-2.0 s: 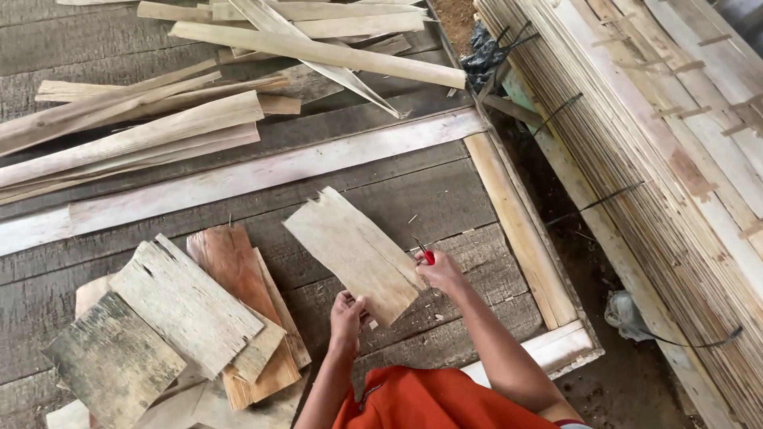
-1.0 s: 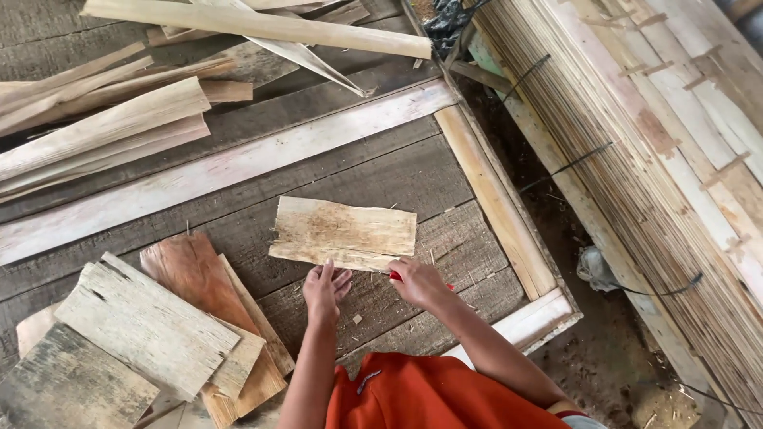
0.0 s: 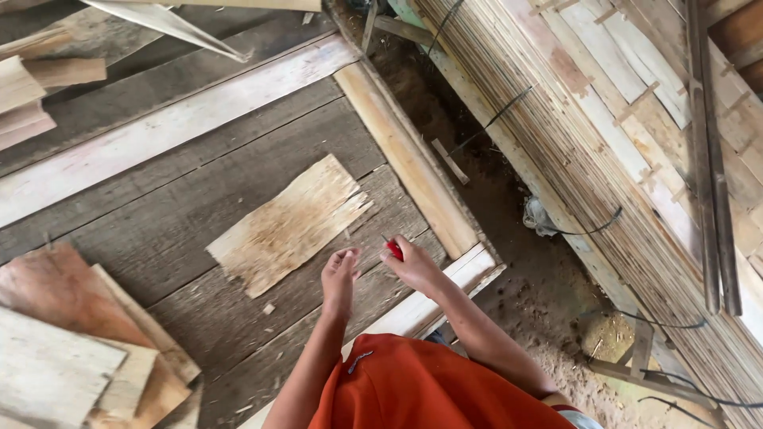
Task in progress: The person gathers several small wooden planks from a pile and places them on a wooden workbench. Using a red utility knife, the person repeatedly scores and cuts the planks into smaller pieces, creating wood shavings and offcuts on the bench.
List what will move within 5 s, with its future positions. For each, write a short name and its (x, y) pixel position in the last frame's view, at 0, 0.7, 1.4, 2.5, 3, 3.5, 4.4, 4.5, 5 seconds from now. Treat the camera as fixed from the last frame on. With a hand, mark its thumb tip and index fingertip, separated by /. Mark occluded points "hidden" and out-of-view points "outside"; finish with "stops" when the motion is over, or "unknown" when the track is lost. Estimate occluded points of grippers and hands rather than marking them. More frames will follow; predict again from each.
red utility knife: (395, 250) (462, 211) (483, 131) outside outside outside outside outside outside
left hand: (351, 253)/(355, 250) (442, 216)/(441, 207) (474, 133)/(468, 126) outside outside outside outside/(231, 2) outside/(236, 6) outside
right hand: (382, 260)/(385, 252) (459, 217)/(452, 209) (483, 140)/(471, 133) outside outside outside outside outside outside

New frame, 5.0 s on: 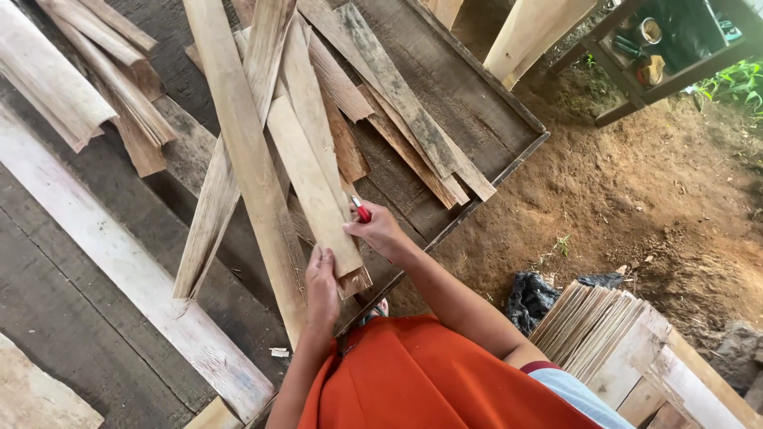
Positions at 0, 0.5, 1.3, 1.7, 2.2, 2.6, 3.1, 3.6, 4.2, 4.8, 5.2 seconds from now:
red utility knife: (362, 213) (375, 209) (446, 181) (435, 176) (406, 232) (331, 286) (202, 428) outside outside outside outside
grey mottled narrow wood strip: (397, 91) (397, 91) (393, 91) (389, 101) (332, 133) (163, 237) (92, 356) (80, 414) outside (37, 410) (102, 416)
short pale wood strip: (315, 186) (322, 185) (341, 192) (340, 188) (340, 188) (340, 188) (340, 188) (340, 188) (340, 188) hidden hidden
left hand: (329, 249)/(331, 236) (347, 251)/(334, 246) (381, 255)/(376, 255) (376, 242)/(367, 242) (373, 231)/(357, 210) (275, 284)/(275, 268) (148, 413)/(143, 403) outside outside outside outside/(25, 428)
right hand: (343, 230)/(347, 212) (359, 220)/(364, 204) (430, 186)/(452, 161) (414, 197)/(424, 183) (385, 250)/(383, 210) (314, 306)/(310, 291) outside outside outside outside outside

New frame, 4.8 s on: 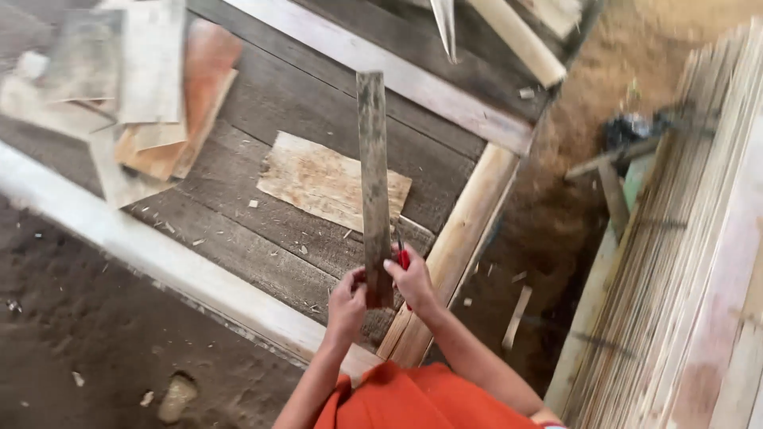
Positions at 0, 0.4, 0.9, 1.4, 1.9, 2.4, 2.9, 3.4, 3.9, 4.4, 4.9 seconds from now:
red utility knife: (403, 259) (425, 258) (312, 234) (310, 185) (310, 166) (255, 192) (333, 199) (344, 198) (363, 217) (341, 210) (330, 214)
pale wide veneer sheet with ragged ends: (334, 185) (334, 185) (334, 185) (334, 185) (334, 185) (334, 185) (330, 189) (307, 135) (314, 166) (315, 166) (315, 187)
grey mottled narrow wood strip: (374, 189) (416, 192) (315, 173) (282, 161) (280, 152) (266, 131) (359, 153) (395, 157) (402, 171) (365, 166) (352, 164)
left hand: (369, 287)/(372, 270) (359, 227)/(362, 216) (286, 206)/(293, 187) (229, 169)/(236, 159) (263, 226)/(274, 210) (233, 186)/(243, 154) (288, 181)/(300, 146) (249, 137)/(256, 137) (236, 171)/(244, 150) (257, 173)/(258, 152) (298, 161)/(297, 154)
right hand: (381, 263)/(386, 248) (408, 259)/(414, 247) (288, 230)/(301, 224) (304, 192)/(312, 180) (302, 176)/(315, 148) (257, 211)/(274, 179) (299, 194)/(336, 200) (321, 178)/(353, 187) (340, 207)/(367, 213) (317, 207)/(349, 211) (312, 213)/(346, 207)

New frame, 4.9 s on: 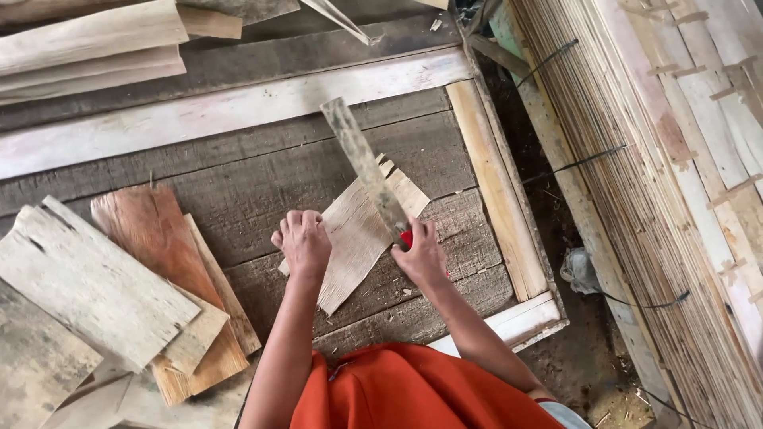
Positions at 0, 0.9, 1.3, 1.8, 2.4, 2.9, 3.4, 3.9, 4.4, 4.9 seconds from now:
red utility knife: (407, 238) (384, 266) (384, 263) (384, 262) (420, 228) (371, 201) (363, 197) (369, 202) (378, 219) (395, 251)
pale wide veneer sheet with ragged ends: (354, 234) (322, 233) (316, 240) stops
grey mottled narrow wood strip: (378, 187) (346, 209) (353, 205) (351, 204) (356, 216) (357, 216) stops
left hand: (322, 228)/(317, 223) (300, 223)/(296, 194) (361, 227)/(346, 204) (366, 234)/(350, 204) (371, 240)/(349, 203) (368, 241)/(350, 203) (366, 244)/(355, 199) (368, 243)/(356, 200) (369, 240)/(358, 200) (375, 241)/(356, 199)
right hand: (395, 252)/(409, 222) (370, 276)/(381, 236) (370, 273)/(386, 231) (370, 273)/(386, 234) (414, 209)/(410, 207) (366, 207)/(372, 208) (362, 201)/(370, 202) (362, 203)/(370, 203) (374, 221)/(382, 224) (390, 257)/(401, 259)

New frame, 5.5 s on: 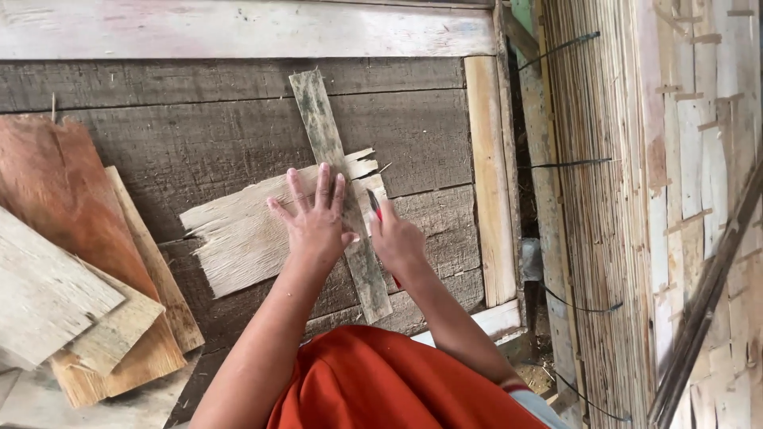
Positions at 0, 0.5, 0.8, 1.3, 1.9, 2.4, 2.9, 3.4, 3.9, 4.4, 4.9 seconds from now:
red utility knife: (379, 217) (355, 180) (358, 194) (374, 243) (388, 241) (355, 181) (370, 233) (385, 274) (352, 172) (362, 221) (377, 259)
right hand: (370, 217)/(378, 220) (345, 185)/(355, 186) (354, 199)/(359, 201) (367, 250)/(377, 251) (378, 239)/(385, 238) (344, 184)/(354, 184) (356, 240)/(369, 242) (377, 281)/(387, 281) (345, 179)/(354, 179) (357, 225)/(363, 230) (371, 269)/(379, 272)

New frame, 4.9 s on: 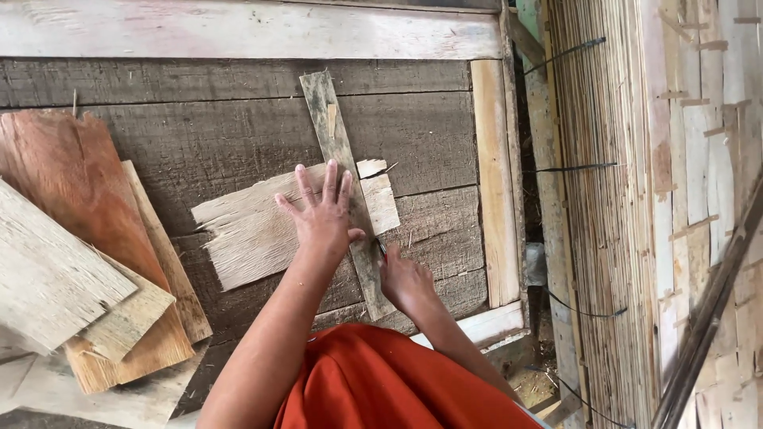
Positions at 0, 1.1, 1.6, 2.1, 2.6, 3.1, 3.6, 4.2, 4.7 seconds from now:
red utility knife: (385, 257) (386, 258) (415, 294) (425, 294) (429, 274) (444, 258) (420, 270) (374, 245) hidden
pale wide veneer sheet with ragged ends: (292, 223) (281, 227) (299, 236) (302, 243) (312, 272) (341, 232) (272, 195) (290, 203) (290, 203)
grey mottled narrow wood strip: (348, 195) (353, 201) (393, 217) (405, 222) (409, 197) (438, 167) (391, 192) (339, 196) (330, 188)
left hand: (360, 240)/(347, 178) (368, 235)/(347, 180) (319, 224)/(301, 186) (327, 238)/(310, 200) (327, 239)/(323, 223) (329, 213)/(328, 207) (238, 233)/(232, 237) (283, 247)/(311, 258) (338, 210)/(323, 177)
right hand: (379, 267)/(387, 270) (355, 276)/(381, 248) (386, 284)/(396, 258) (399, 294)/(413, 264) (403, 273)/(429, 237) (413, 259)/(435, 229) (387, 276)/(408, 243) (355, 269)/(375, 240) (349, 273)/(370, 242)

